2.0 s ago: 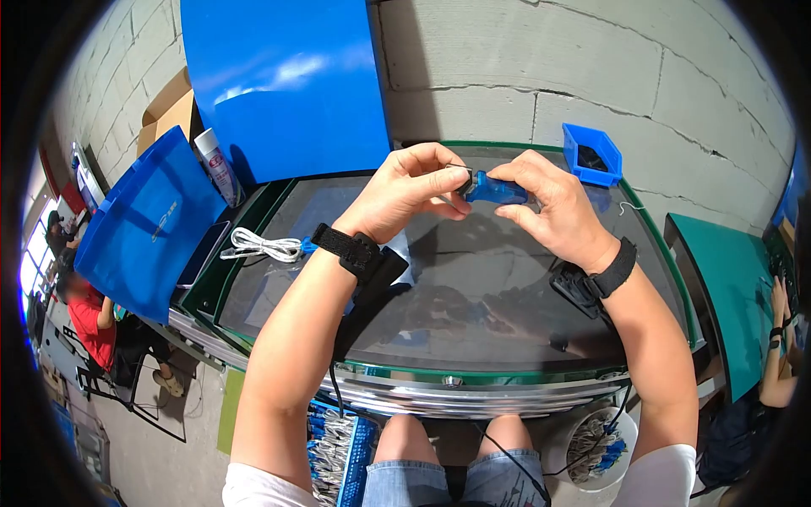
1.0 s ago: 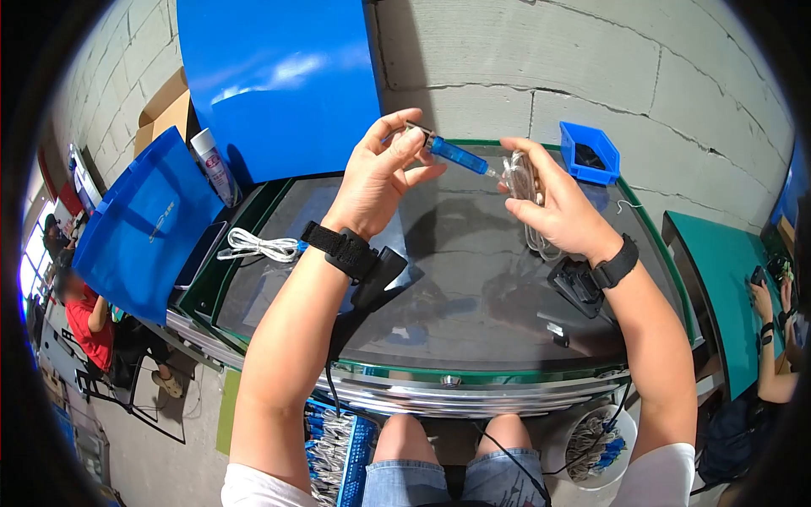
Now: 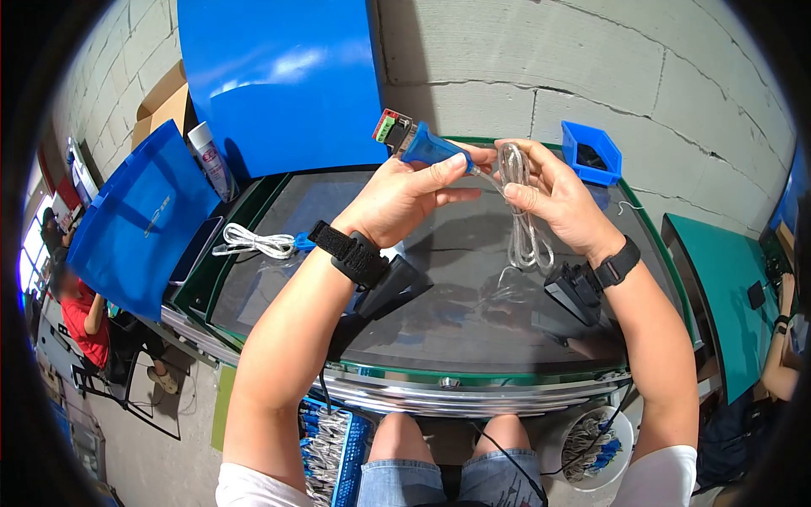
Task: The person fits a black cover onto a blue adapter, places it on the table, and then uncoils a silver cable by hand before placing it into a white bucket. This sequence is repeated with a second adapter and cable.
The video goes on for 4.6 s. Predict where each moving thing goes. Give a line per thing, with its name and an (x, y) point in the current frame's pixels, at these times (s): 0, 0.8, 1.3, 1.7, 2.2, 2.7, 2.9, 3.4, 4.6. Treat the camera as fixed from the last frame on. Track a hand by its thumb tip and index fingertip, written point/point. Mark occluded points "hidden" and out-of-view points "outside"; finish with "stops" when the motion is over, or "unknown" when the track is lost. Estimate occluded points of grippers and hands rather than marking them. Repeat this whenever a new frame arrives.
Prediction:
blue adapter with coiled silver cable: (494, 180) (488, 190) (488, 189) (489, 194) (486, 196) (485, 194) (481, 187) (449, 168) (453, 170)
left hand: (463, 157)/(484, 150) (483, 206)/(481, 188) (486, 186)/(483, 174) (482, 192)/(489, 174) (480, 190)/(482, 180) (486, 186)/(483, 160) (485, 186)/(479, 167) (475, 201)/(477, 192) (476, 192)/(475, 199)
right hand: (506, 187)/(499, 146) (500, 215)/(498, 153) (509, 187)/(502, 162) (519, 180)/(500, 163) (526, 169)/(515, 155) (515, 183)/(495, 161) (513, 181)/(510, 169) (505, 181)/(512, 182) (511, 182)/(507, 180)

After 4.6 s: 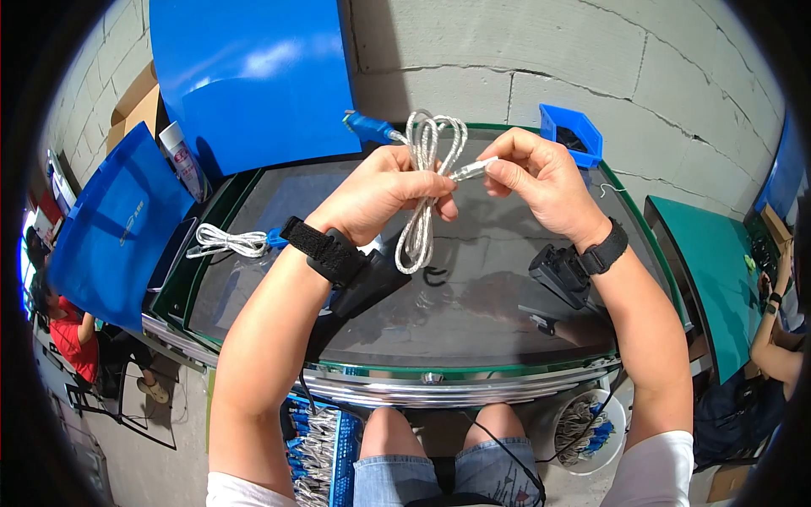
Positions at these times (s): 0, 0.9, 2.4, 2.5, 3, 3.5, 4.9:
blue adapter with coiled silver cable: (424, 155) (420, 149) (415, 149) (417, 150) (418, 152) (437, 151) (471, 137)
left hand: (449, 177)/(449, 184) (447, 153)/(452, 166) (446, 167)/(436, 162) (445, 172)/(435, 164) (446, 183)/(435, 165) (467, 188)/(459, 170) (460, 222)/(457, 203)
right hand: (487, 164)/(483, 162) (458, 239)/(453, 178) (471, 199)/(447, 165) (476, 193)/(448, 166) (473, 199)/(448, 171) (474, 202)/(461, 180) (479, 186)/(470, 181)

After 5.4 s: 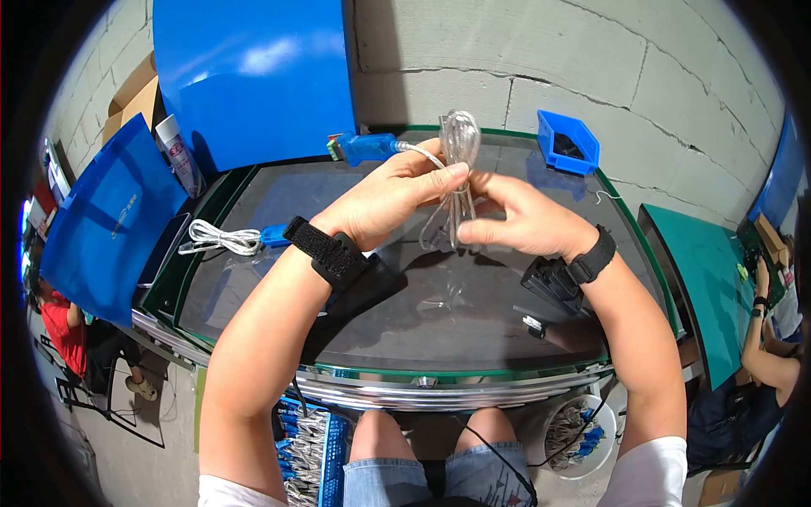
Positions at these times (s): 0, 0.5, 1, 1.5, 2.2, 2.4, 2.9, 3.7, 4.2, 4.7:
blue adapter with coiled silver cable: (451, 160) (476, 180) (586, 241) (709, 398) (589, 437) hidden hidden hidden hidden hidden
blue adapter with coiled silver cable: (237, 240) (237, 240) (237, 240) (237, 240) (237, 240) (237, 240) (235, 241) (452, 129) (469, 189) (481, 177)
left hand: (471, 171)/(476, 152) (464, 198)/(466, 192) (434, 254)/(438, 220) (372, 356)/(364, 303) (375, 346)/(369, 297) (375, 352)/(370, 298) (254, 245)/(258, 212) (466, 101)/(448, 112) (432, 151)/(423, 167) (430, 163)/(436, 147)
right hand: (463, 231)/(451, 197) (480, 214)/(464, 181) (597, 255)/(591, 265) (714, 406)/(710, 383) (601, 429)/(598, 434) (609, 419)/(604, 419) (652, 397)/(648, 397) (450, 163)/(460, 116) (468, 211)/(461, 175) (466, 198)/(459, 163)

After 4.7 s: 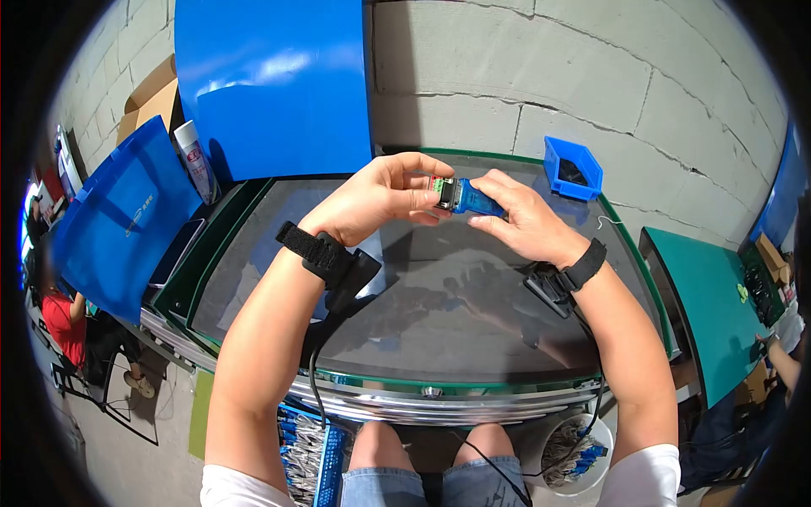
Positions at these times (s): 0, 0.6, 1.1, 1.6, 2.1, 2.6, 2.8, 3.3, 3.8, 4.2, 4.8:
left hand: (444, 191)/(449, 175) (438, 167)/(430, 189) (441, 173)/(447, 177) (448, 204)/(460, 184) (445, 197)/(452, 180) (445, 190)/(445, 176) (444, 192)/(442, 177) (446, 198)/(441, 181) (441, 189)/(436, 175) (442, 188)/(435, 174) (432, 183)/(440, 167)
right hand: (475, 223)/(469, 190) (483, 197)/(463, 222) (474, 208)/(462, 213) (478, 228)/(464, 204) (484, 213)/(472, 188) (484, 211)/(472, 184) (485, 211)/(471, 182) (482, 212)/(469, 181) (483, 204)/(473, 176) (483, 203)/(474, 176) (472, 218)/(465, 188)

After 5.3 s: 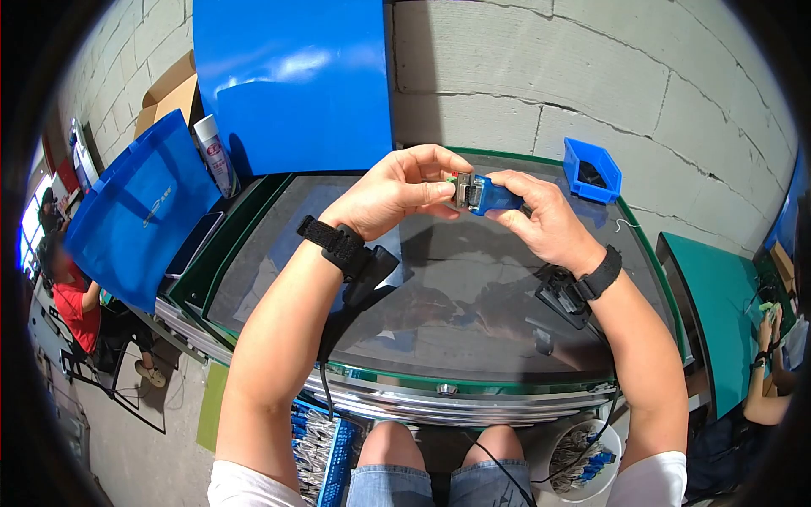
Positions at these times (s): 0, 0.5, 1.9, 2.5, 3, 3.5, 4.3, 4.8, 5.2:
blue adapter with coiled silver cable: (508, 199) (508, 197) (508, 195) (503, 198) (500, 200) (492, 187) (469, 208) (452, 199) (481, 192)
left hand: (457, 186)/(467, 170) (457, 189)/(467, 168) (460, 184)/(461, 166) (462, 195)/(458, 178) (474, 189)/(474, 174) (436, 144)/(439, 133) (460, 164)/(462, 163) (435, 137)/(425, 157) (474, 185)/(481, 154)
right hand: (492, 217)/(485, 185) (495, 214)/(486, 184) (498, 212)/(488, 179) (501, 211)/(491, 180) (490, 214)/(487, 182) (491, 205)/(495, 170) (477, 222)/(464, 211) (458, 258)/(466, 180) (489, 211)/(482, 167)

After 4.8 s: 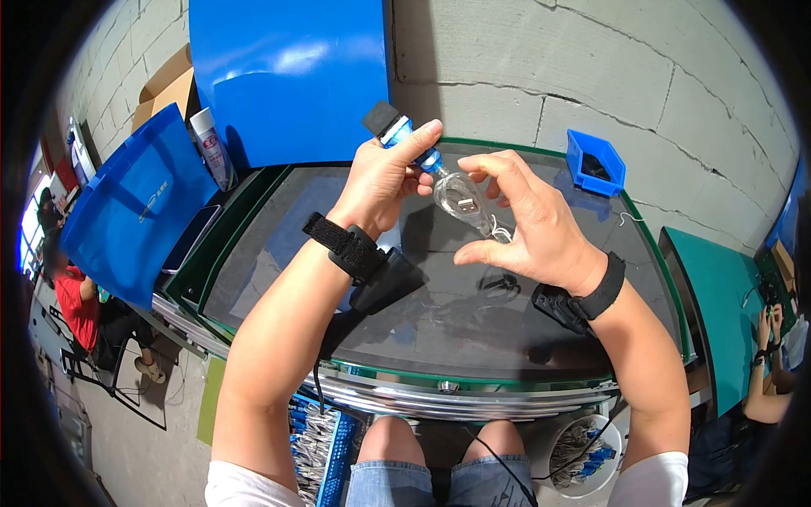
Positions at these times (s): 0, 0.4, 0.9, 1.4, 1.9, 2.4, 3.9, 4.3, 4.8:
blue adapter with coiled silver cable: (454, 189) (484, 182) (488, 182) (489, 181) (489, 190) (489, 196) (449, 173) (427, 153) (439, 165)
left hand: (436, 124)/(425, 146) (478, 174)/(484, 143) (480, 178)/(475, 156) (479, 172)/(472, 160) (475, 176)/(473, 165) (488, 208)/(478, 201) (485, 203)/(480, 184) (473, 185)/(462, 155) (482, 200)/(474, 183)
right hand: (461, 251)/(469, 169) (493, 202)/(486, 156) (489, 191)/(490, 162) (492, 194)/(492, 153) (497, 186)/(500, 156) (491, 204)/(495, 178) (520, 160)/(509, 167) (507, 191)/(503, 163) (517, 164)/(516, 174)

